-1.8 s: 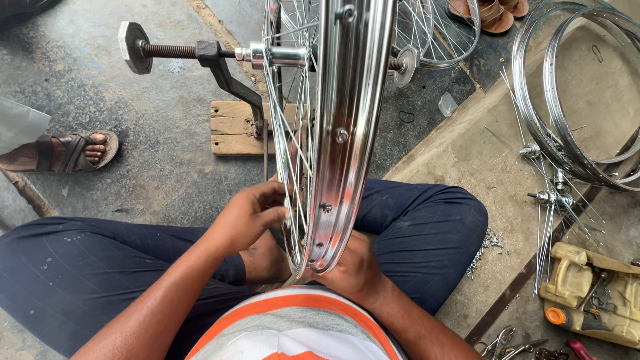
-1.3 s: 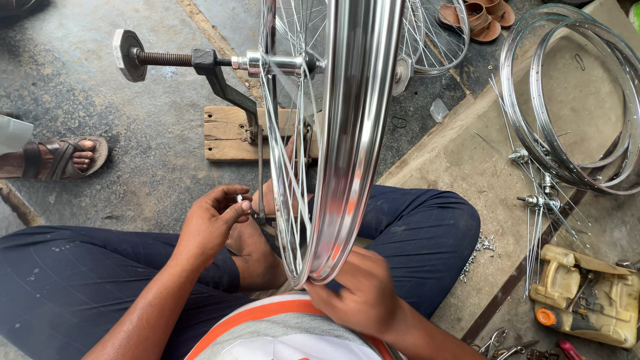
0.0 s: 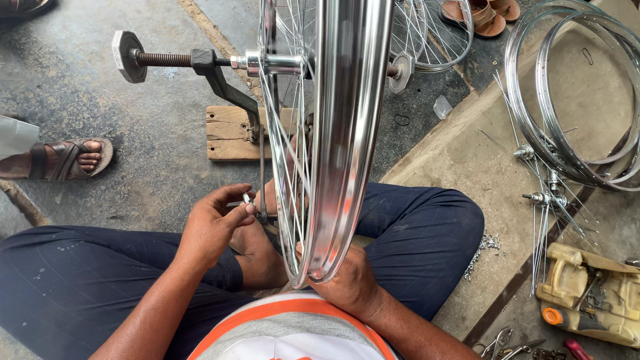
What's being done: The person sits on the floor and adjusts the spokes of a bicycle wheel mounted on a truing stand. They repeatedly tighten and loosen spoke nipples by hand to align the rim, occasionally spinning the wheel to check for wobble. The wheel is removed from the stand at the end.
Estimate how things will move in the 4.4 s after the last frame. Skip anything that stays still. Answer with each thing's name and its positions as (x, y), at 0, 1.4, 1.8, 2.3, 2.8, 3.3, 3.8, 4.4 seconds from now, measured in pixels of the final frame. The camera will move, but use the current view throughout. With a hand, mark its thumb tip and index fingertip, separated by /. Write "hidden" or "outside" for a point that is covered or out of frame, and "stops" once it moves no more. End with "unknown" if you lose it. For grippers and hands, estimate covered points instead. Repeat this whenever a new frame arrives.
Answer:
small round metal spoke wrench: (248, 201) (284, 210) (288, 233) (281, 208) (275, 201) (280, 198) (280, 199) hidden
left hand: (252, 207)/(250, 187) (279, 213)/(293, 205) (279, 233)/(301, 227) (285, 220)/(279, 202) (277, 208)/(273, 195) (279, 206)/(279, 187) (292, 205)/(275, 202) (288, 209)/(284, 187)
right hand: (299, 265)/(302, 251) (298, 276)/(301, 260) (304, 289)/(304, 267) (300, 271)/(303, 260) (302, 271)/(306, 258) (300, 274)/(305, 263) (301, 273)/(306, 262) (303, 285)/(308, 266)

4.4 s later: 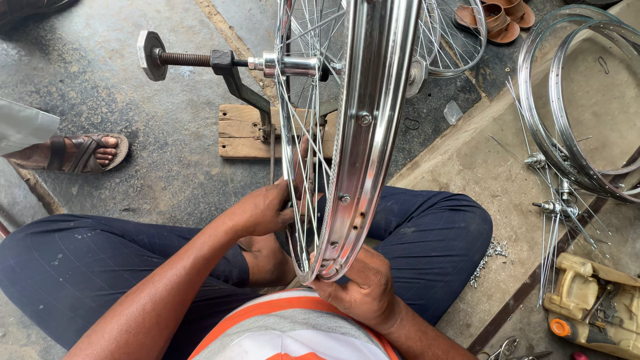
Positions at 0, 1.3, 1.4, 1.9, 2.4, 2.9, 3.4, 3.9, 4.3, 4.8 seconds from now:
small round metal spoke wrench: hidden hidden hidden (292, 227) (278, 201) (285, 199) (285, 201) (289, 200) (280, 187) (258, 190)
left hand: (296, 210)/(292, 188) (302, 202)/(290, 198) (300, 201)/(290, 194) (296, 231)/(308, 221) (284, 206)/(281, 191) (288, 206)/(284, 194) (296, 205)/(286, 196) (290, 210)/(299, 192) (280, 195)/(284, 180) (258, 194)/(260, 180)
right hand: (310, 285)/(315, 266) (305, 275)/(312, 262) (304, 274)/(312, 259) (308, 282)/(315, 271) (308, 271)/(312, 256) (308, 274)/(313, 263) (308, 275)/(315, 264) (309, 273)/(315, 262) (309, 253)/(308, 236) (349, 324)/(365, 286)

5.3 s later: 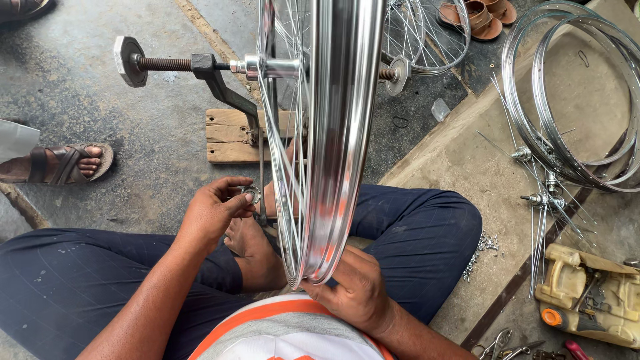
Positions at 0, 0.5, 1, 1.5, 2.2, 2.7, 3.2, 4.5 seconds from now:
chrome spoked bicycle wheel: (318, 130) (320, 130) (320, 130) (322, 131) (340, 105) (323, 117) (287, 96) (329, 129)
small round metal spoke wrench: (250, 196) (252, 195) (251, 195) (264, 200) (292, 216) hidden hidden (282, 210)
left hand: (250, 195)/(252, 182) (250, 196)/(253, 182) (248, 193)/(252, 181) (263, 202)/(263, 187) (292, 222)/(292, 208) (293, 241)/(288, 229) (281, 214)/(270, 195) (279, 212)/(281, 206)
right hand: (299, 283)/(304, 263) (299, 274)/(304, 260) (299, 273)/(302, 255) (300, 265)/(299, 250) (298, 274)/(301, 257) (300, 258)/(303, 241) (294, 279)/(295, 260) (300, 263)/(301, 244)

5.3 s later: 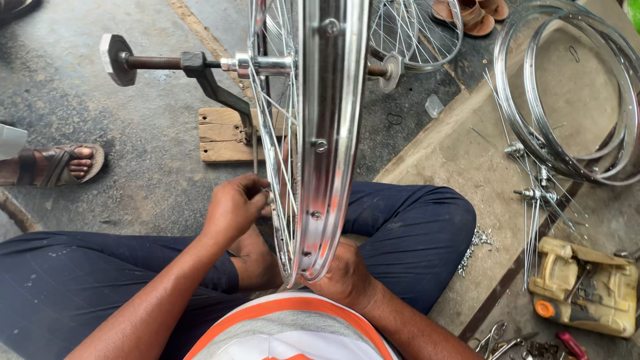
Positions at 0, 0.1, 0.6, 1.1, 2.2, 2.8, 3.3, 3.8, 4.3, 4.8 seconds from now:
chrome spoked bicycle wheel: (306, 130) (301, 130) (319, 132) (323, 131) (323, 132) (311, 131) (318, 131) stops
small round metal spoke wrench: (269, 197) (269, 198) (271, 200) (273, 203) (278, 221) (231, 194) (232, 195) (233, 195) (250, 208) (274, 206)
left hand: (264, 192)/(265, 183) (269, 200)/(275, 186) (280, 209)/(282, 196) (278, 207)/(280, 206) (278, 231)/(274, 218) (230, 200)/(235, 183) (235, 201)/(236, 185) (238, 202)/(237, 182) (251, 212)/(252, 194) (276, 209)/(274, 192)
right hand: (291, 276)/(299, 255) (292, 277)/(298, 255) (295, 267)/(298, 256) (290, 278)/(296, 257) (303, 260)/(303, 246) (328, 317)/(341, 281) (292, 281)/(298, 265) (292, 271)/(294, 255) stops

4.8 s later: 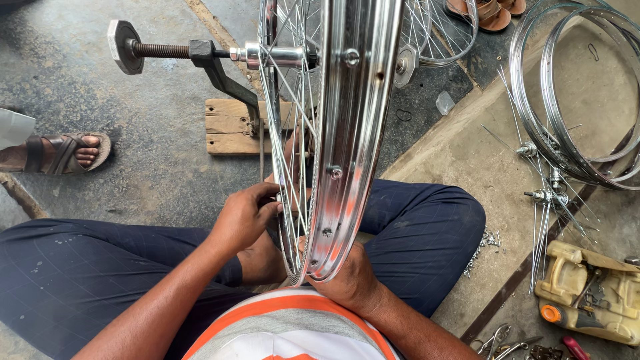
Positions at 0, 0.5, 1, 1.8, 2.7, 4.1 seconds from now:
left hand: (280, 204)/(278, 187) (281, 217)/(294, 211) (285, 223)/(297, 213) (294, 206)/(289, 173) (288, 223)/(290, 208) (290, 199)/(279, 190)
right hand: (299, 268)/(301, 250) (301, 278)/(307, 261) (298, 286)/(304, 264) (298, 275)/(305, 262) (299, 273)/(306, 258) (295, 273)/(302, 254)

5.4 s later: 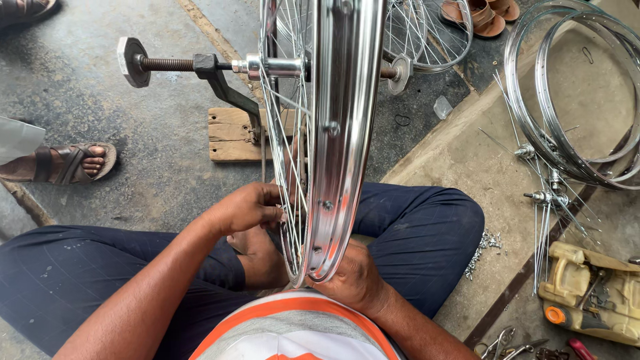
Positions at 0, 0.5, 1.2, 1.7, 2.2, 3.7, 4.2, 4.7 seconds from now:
chrome spoked bicycle wheel: (319, 130) (325, 129) (327, 130) (329, 127) (328, 130) (331, 127) stops
small round metal spoke wrench: (283, 213) (283, 216) (283, 205) (274, 201) (280, 201) stops
left hand: (285, 216)/(291, 213) (286, 216)/(295, 212) (289, 210)/(285, 204) (279, 206)/(274, 188) (285, 208)/(285, 194) (291, 202)/(286, 200) (297, 209)/(292, 202) (294, 205)/(289, 190)

